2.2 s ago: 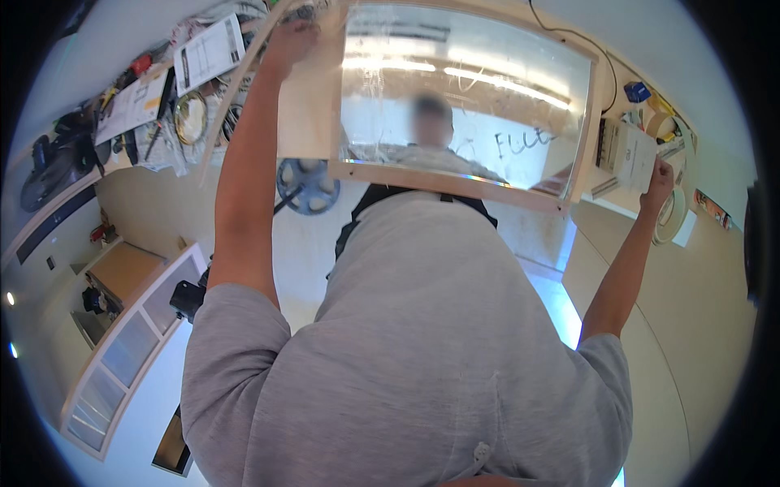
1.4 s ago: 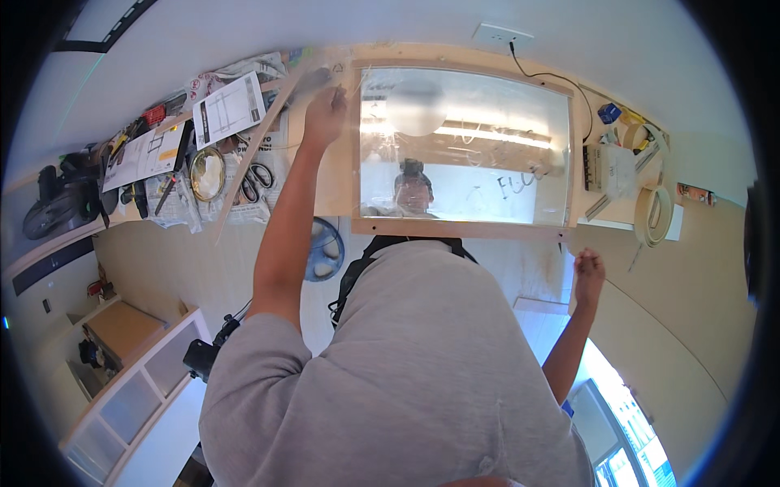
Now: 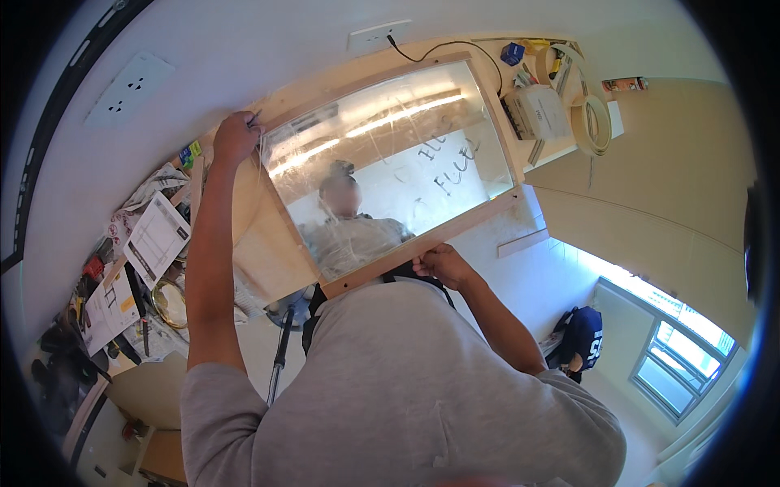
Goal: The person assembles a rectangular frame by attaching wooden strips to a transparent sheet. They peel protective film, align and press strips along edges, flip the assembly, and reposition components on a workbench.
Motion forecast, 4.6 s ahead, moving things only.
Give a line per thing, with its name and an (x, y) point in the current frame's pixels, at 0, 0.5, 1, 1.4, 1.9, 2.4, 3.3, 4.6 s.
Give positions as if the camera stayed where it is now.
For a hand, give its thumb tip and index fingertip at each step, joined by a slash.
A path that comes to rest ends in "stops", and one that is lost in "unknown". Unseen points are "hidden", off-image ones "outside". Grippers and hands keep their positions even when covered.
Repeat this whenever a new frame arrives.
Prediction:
stubby black screwdriver: (253, 118) (271, 147) (295, 186) (321, 226) (310, 248) (290, 216) hidden hidden
left hand: (261, 128)/(255, 125) (261, 117)/(254, 113) (257, 159)/(254, 161) (330, 235)/(331, 207) (318, 227)/(320, 205) (304, 213)/(298, 205) (277, 97)/(272, 105) (275, 112)/(268, 105)
right hand: (420, 257)/(417, 257) (420, 247)/(416, 244) (459, 241)/(455, 235) (353, 185)/(351, 178) (334, 192)/(331, 184) (320, 187)/(316, 182) (283, 108)/(279, 102) (299, 102)/(295, 105)

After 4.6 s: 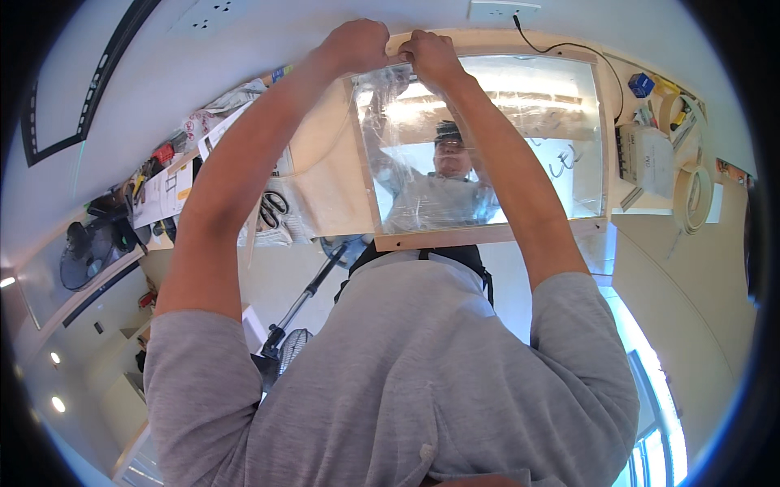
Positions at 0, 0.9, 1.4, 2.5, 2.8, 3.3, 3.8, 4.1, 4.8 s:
left hand: (379, 57)/(374, 49) (365, 65)/(370, 57) (364, 60)/(359, 55) (370, 63)/(362, 60) (371, 70)/(378, 55) (346, 67)/(361, 59) (345, 61)/(355, 55) (367, 66)/(363, 62) (361, 65)/(358, 59)
right hand: (409, 55)/(404, 56) (401, 59)/(389, 54) (398, 54)/(392, 52) (400, 61)/(387, 55) (397, 55)/(392, 54) (397, 55)/(393, 55) (396, 57)/(385, 54) (389, 57)/(376, 55) (390, 61)/(374, 57)

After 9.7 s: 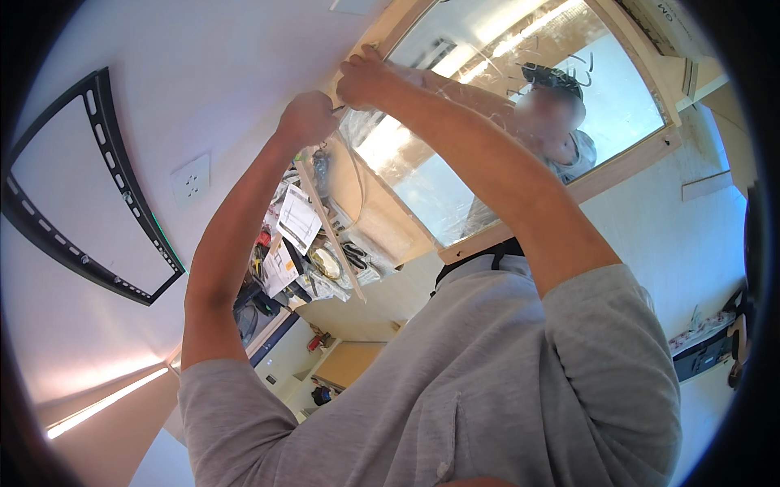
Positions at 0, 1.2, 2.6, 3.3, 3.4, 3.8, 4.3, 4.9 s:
stubby black screwdriver: (338, 108) (337, 107) (347, 184) (340, 171) (341, 171) (343, 169) (343, 168) (346, 190)
left hand: (329, 121)/(328, 109) (332, 120)/(330, 111) (356, 183)/(343, 178) (347, 171)/(335, 168) (347, 171)/(335, 167) (348, 169)/(336, 165) (355, 169)/(338, 166) (357, 186)/(346, 188)
right hand: (354, 95)/(352, 91) (352, 93)/(352, 92) (363, 97)/(361, 96) (365, 85)/(359, 80) (364, 87)/(359, 81) (367, 88)/(364, 85) (365, 88)/(357, 84) (640, 78)/(633, 59)

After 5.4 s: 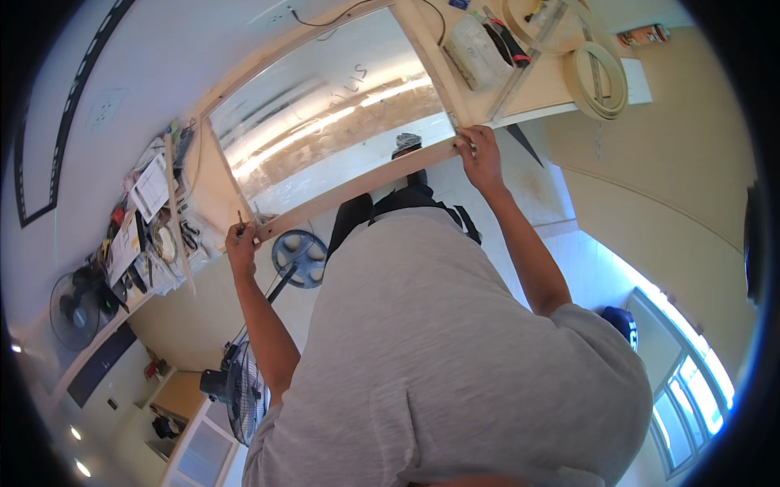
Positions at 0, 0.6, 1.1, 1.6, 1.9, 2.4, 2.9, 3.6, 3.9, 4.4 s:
rectangular mirror sheet with protective film: (329, 116) (330, 110) (323, 113) (330, 107) (331, 107) (344, 102) (348, 100) (332, 98) (332, 104) (319, 103)
stubby black screwdriver: (240, 226) (226, 216) (237, 177) (241, 175) (245, 176) (243, 175) (228, 172) (209, 168) (222, 182) (222, 182)
left hand: (252, 224)/(251, 225) (237, 209)/(230, 212) (251, 175)/(247, 173) (254, 172)/(253, 172) (257, 174)/(255, 174) (254, 175)/(254, 175) (253, 171)/(256, 168) (238, 149)/(229, 153) (257, 135)/(253, 142) (252, 126)/(266, 129)
right hand: (461, 142)/(461, 131) (456, 127)/(469, 105) (448, 91)/(457, 89) (447, 85)/(453, 87) (445, 87)/(452, 89) (459, 76)/(460, 83) (464, 67)/(454, 54) (428, 55)/(418, 36) (386, 70)/(379, 39) (215, 142)/(227, 93)

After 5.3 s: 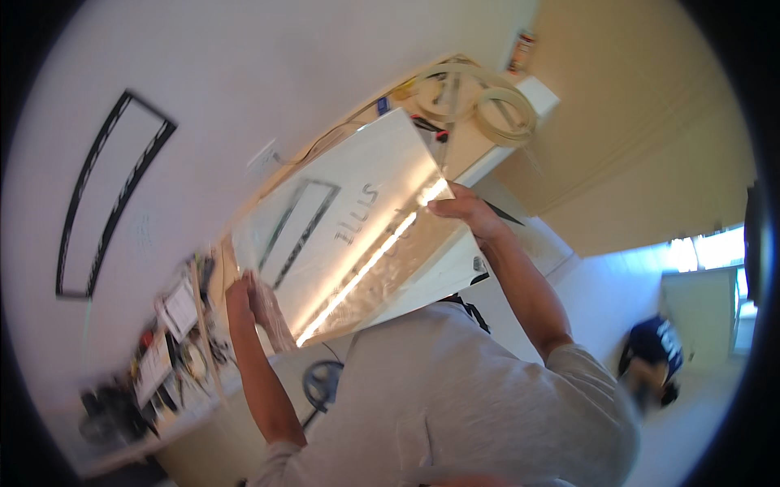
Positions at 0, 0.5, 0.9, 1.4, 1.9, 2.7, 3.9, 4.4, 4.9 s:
rectangular mirror sheet with protective film: (353, 231) (360, 280) (316, 362) (335, 410) (353, 416) (344, 300) (315, 254) (333, 268) (354, 267)
wooden frame with plywood backing: (232, 256) (232, 256) (232, 256) (232, 256) (311, 237) (269, 195) (278, 210) (299, 226) (290, 236)
left hand: (246, 272)/(250, 279) (278, 383)/(280, 354) (350, 478)/(311, 446) (322, 482)/(304, 474) (344, 458)/(334, 455) (346, 340)/(346, 346) (311, 277)/(312, 273) (323, 283)/(332, 285) (325, 288)/(334, 288)
right hand: (434, 201)/(424, 187) (434, 181)/(420, 176) (396, 262)/(376, 265) (403, 282)/(389, 296) (375, 230)/(371, 245) (294, 158)/(291, 170) (301, 182)/(300, 187) (335, 214)/(331, 214) (366, 219)/(359, 218)

